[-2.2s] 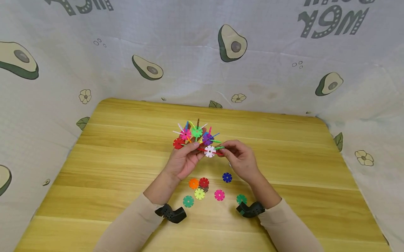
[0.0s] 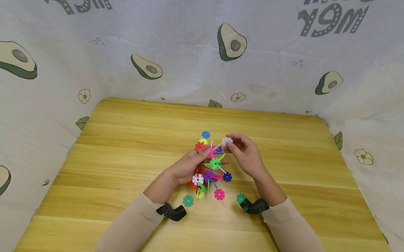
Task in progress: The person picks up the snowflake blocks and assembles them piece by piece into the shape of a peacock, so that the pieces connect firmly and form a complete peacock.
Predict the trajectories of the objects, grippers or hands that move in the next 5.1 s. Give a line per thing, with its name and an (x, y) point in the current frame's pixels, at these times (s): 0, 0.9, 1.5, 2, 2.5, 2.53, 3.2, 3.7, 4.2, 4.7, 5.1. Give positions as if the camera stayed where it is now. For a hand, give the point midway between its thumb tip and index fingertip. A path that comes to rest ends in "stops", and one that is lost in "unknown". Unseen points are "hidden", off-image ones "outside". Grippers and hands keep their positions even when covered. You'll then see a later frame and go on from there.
multicolored snowflake block peacock: (209, 167) (207, 183) (207, 184) (206, 185) (206, 183) (206, 183) (205, 185) (204, 187) (204, 186) (199, 178) (202, 185)
white snowflake block: (227, 142) (215, 154) (214, 157) (214, 159) (214, 156) (215, 156) (217, 153) (216, 158) (231, 141) hidden hidden
dark blue snowflake block: (227, 177) (227, 177) (227, 177) (227, 177) (227, 177) (227, 177) (227, 177) (227, 177) (227, 177) (226, 178) (221, 150)
left hand: (222, 153) (229, 174) (227, 175) (228, 175) (228, 173) (228, 173) (228, 174) (226, 175) (226, 176) (220, 168) (226, 178)
right hand: (234, 141) (225, 153) (224, 157) (225, 159) (224, 156) (225, 155) (227, 154) (222, 159) (235, 142) (235, 179) (227, 153)

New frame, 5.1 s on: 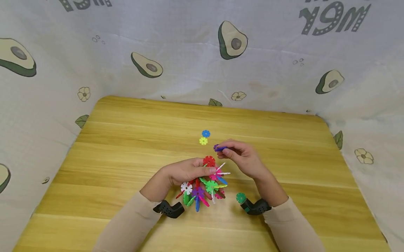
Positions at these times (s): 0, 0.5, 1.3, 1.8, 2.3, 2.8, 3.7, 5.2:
multicolored snowflake block peacock: (202, 184) (201, 185) (198, 180) (197, 181) (198, 183) (198, 182) (196, 162) (201, 175)
dark blue snowflake block: (222, 148) (216, 156) (218, 150) hidden hidden hidden hidden hidden
purple snowflake block: (217, 148) (217, 148) (217, 149) (218, 149) (213, 152) (211, 154) (197, 131) (209, 145)
yellow snowflake block: hidden hidden hidden hidden hidden hidden (197, 192) (212, 152)
left hand: (226, 177) (226, 176) (220, 172) (220, 174) (223, 173) (222, 173) (214, 151) (223, 164)
right hand: (227, 152) (223, 157) (228, 150) (225, 150) (222, 152) (220, 154) (201, 180) (223, 154)

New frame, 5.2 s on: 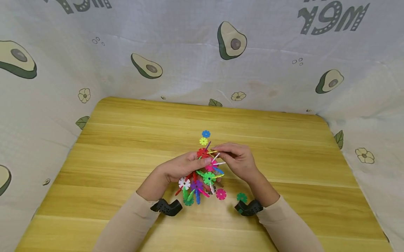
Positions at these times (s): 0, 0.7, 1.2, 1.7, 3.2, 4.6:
multicolored snowflake block peacock: (201, 176) (202, 168) (195, 142) (205, 138) (241, 144) (241, 144)
dark blue snowflake block: hidden hidden (211, 177) (211, 177) (211, 177) (212, 158)
purple snowflake block: (209, 145) (188, 133) (173, 125) (178, 139) (221, 149) (221, 149)
yellow snowflake block: (212, 152) (208, 145) (181, 124) (184, 133) (223, 145) (223, 145)
orange snowflake block: hidden hidden (190, 169) (190, 169) (190, 169) (201, 160)
left hand: (223, 165) (219, 153) (200, 128) (201, 131) (205, 152) (209, 158)
right hand: (223, 155) (221, 149) (210, 156) (225, 139) (262, 133) (215, 164)

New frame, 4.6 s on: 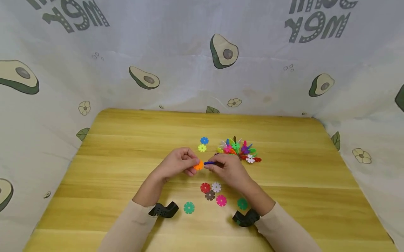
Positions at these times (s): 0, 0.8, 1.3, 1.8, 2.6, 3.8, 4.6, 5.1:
white snowflake block: (216, 187) (216, 187) (216, 187) (216, 187) (216, 187) (215, 185) (211, 154) (211, 156)
dark blue snowflake block: (209, 163) (204, 156) (200, 148) (200, 147) (202, 145) (186, 142) (194, 150) (195, 152)
orange snowflake block: (199, 165) (197, 160) (197, 155) (200, 154) (201, 154) (194, 145) (202, 149) (203, 150)
red snowflake block: (205, 188) (205, 186) (206, 163) (207, 155) (208, 155) (196, 137) (201, 141) (201, 142)
left hand: (206, 164) (204, 157) (204, 153) (203, 153) (206, 152) (199, 142) (207, 151) (209, 153)
right hand: (212, 169) (212, 182) (216, 167) (218, 161) (218, 160) (222, 185) (217, 158) (216, 158)

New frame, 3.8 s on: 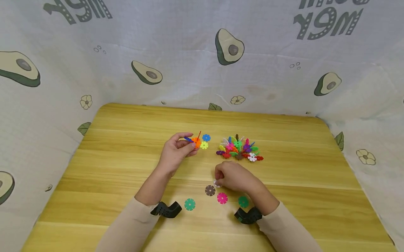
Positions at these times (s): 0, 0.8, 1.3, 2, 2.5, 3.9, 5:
multicolored snowflake block peacock: (239, 148) (239, 148) (239, 148) (239, 148) (239, 148) (239, 148) (232, 140)
white snowflake block: (217, 183) (214, 153) (213, 155) (203, 145) (204, 145) (206, 150) (197, 145)
dark blue snowflake block: (188, 139) (196, 148) (198, 150) (193, 150) (190, 149) hidden (199, 156)
orange snowflake block: (196, 143) (205, 147) (206, 148) (195, 143) (197, 144) (204, 159) (195, 153)
red snowflake block: (199, 135) (203, 139) (204, 140) (190, 138) (193, 138) (202, 164) (194, 159)
brown snowflake block: (210, 190) (210, 190) (210, 190) (210, 189) (209, 155) hidden (205, 148)
left hand: (201, 140) (210, 150) (211, 152) (202, 142) (206, 142) (214, 150) (205, 145)
right hand: (223, 184) (219, 157) (219, 156) (215, 193) (217, 159) (226, 149) (247, 140)

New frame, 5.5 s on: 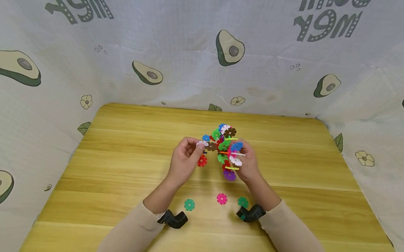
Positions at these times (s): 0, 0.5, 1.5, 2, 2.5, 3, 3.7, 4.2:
multicolored snowflake block peacock: (227, 150) (224, 152) (209, 147) (227, 149) (247, 150) stops
purple snowflake block: (230, 175) (226, 180) (216, 170) (248, 163) (267, 162) stops
yellow snowflake block: (232, 168) (228, 174) (218, 164) (248, 156) hidden hidden hidden hidden
orange snowflake block: hidden hidden hidden (223, 152) (251, 151) stops
teal snowflake block: (189, 204) (189, 204) (189, 204) (189, 204) (190, 205) (195, 169) (198, 167) (202, 159)
pink snowflake block: (222, 198) (222, 198) (222, 198) (222, 198) (222, 198) (222, 200) (212, 164) (212, 158)
left hand: (210, 146) (212, 149) (205, 147) (216, 150) (202, 199) (201, 174) (205, 166) (209, 157)
right hand: (238, 147) (235, 149) (228, 141) (245, 143) (266, 133) (223, 193) (219, 168) (219, 161)

